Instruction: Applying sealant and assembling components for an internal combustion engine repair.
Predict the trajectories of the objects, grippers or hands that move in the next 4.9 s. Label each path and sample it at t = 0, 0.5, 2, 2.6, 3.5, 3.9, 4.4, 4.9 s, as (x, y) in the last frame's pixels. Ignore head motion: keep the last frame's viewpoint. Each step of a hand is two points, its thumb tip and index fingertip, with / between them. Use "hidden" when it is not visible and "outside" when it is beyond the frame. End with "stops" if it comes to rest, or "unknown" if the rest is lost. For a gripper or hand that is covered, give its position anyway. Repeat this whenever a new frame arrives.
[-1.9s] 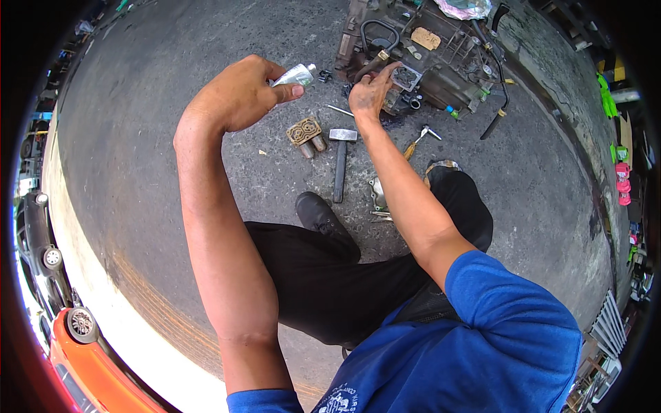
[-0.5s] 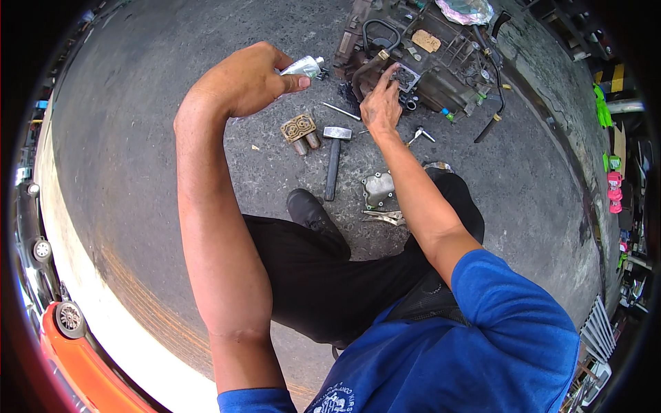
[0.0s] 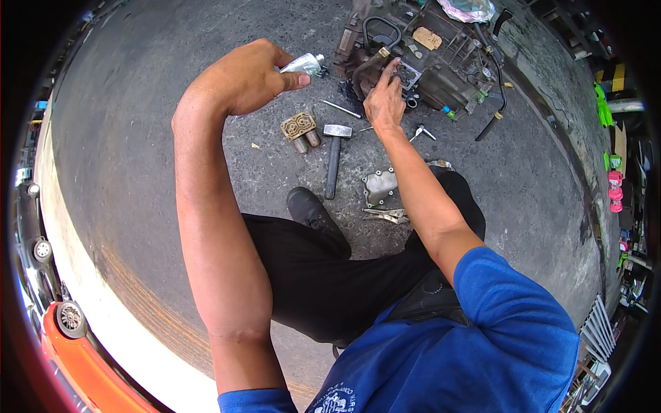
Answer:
silver sealant tube: (301, 65) (301, 66) (452, 168) (458, 136) (435, 118) (433, 123) (428, 138) (410, 157)
left hand: (310, 81)/(283, 74) (310, 83)/(283, 76) (420, 133)/(400, 130) (443, 107)/(439, 111) (424, 96)/(408, 89) (420, 101)/(404, 92) (425, 118)/(401, 120) (364, 107)/(330, 107)
right hand: (375, 91)/(400, 59) (375, 92)/(399, 61) (465, 142)/(440, 129) (443, 147)/(450, 105) (423, 127)/(440, 69) (418, 130)/(437, 72) (411, 149)/(426, 95) (409, 164)/(409, 135)

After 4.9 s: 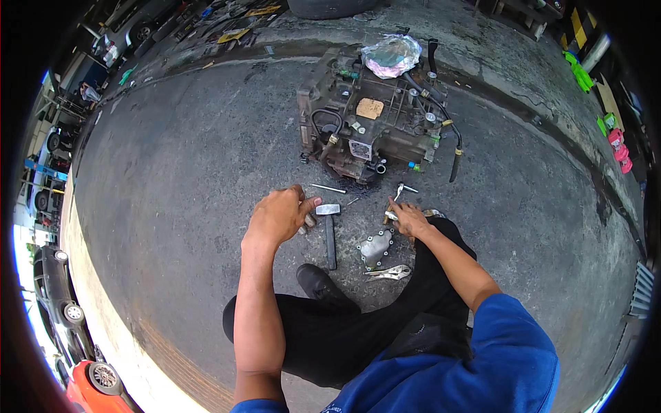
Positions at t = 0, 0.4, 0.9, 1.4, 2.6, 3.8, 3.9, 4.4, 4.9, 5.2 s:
silver sealant tube: (395, 217) (408, 222) stops
crumpled pink and grey rag: (391, 56) (391, 56) (402, 36) (383, 206) (360, 231) (442, 215) stops
left hand: (317, 199)/(296, 203) (317, 196)/(297, 196) (306, 187)/(288, 186) (380, 194)/(377, 166) (358, 206)/(359, 196) (372, 170)/(367, 153) (372, 169)/(368, 151) (371, 175)/(368, 152) (373, 175)/(370, 154) (369, 175)/(362, 161)
right hand: (396, 223)/(390, 197) (407, 82)/(406, 64) (414, 20)/(432, 9) (395, 176)/(399, 137) (364, 207)/(363, 203) (452, 204)/(442, 206) stops

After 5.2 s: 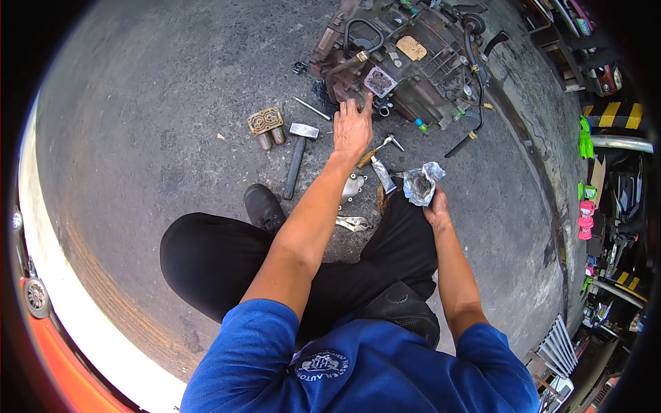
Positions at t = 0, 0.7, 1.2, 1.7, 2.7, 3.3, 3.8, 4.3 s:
crumpled pink and grey rag: (421, 184) (397, 177) (379, 178) (377, 177) (391, 172) stops
twin-cylinder solenoid valve with tan gasket: (266, 126) (266, 126) (266, 126) (267, 126) (290, 123) (366, 158) (377, 183) (372, 182)
left hand: (371, 113)/(370, 94) (391, 178)/(377, 177) (265, 146)/(256, 150) (271, 137)/(259, 139) (289, 138)/(276, 143) (361, 170)/(338, 171) (363, 174)/(345, 172) (356, 173)/(348, 174)
right hand: (432, 175)/(422, 172) (398, 166)/(402, 163) (387, 176)/(401, 166) (389, 172)/(400, 161) (321, 153)/(326, 139) (366, 177)/(360, 168) (380, 194)/(369, 187) (378, 193)/(368, 187)

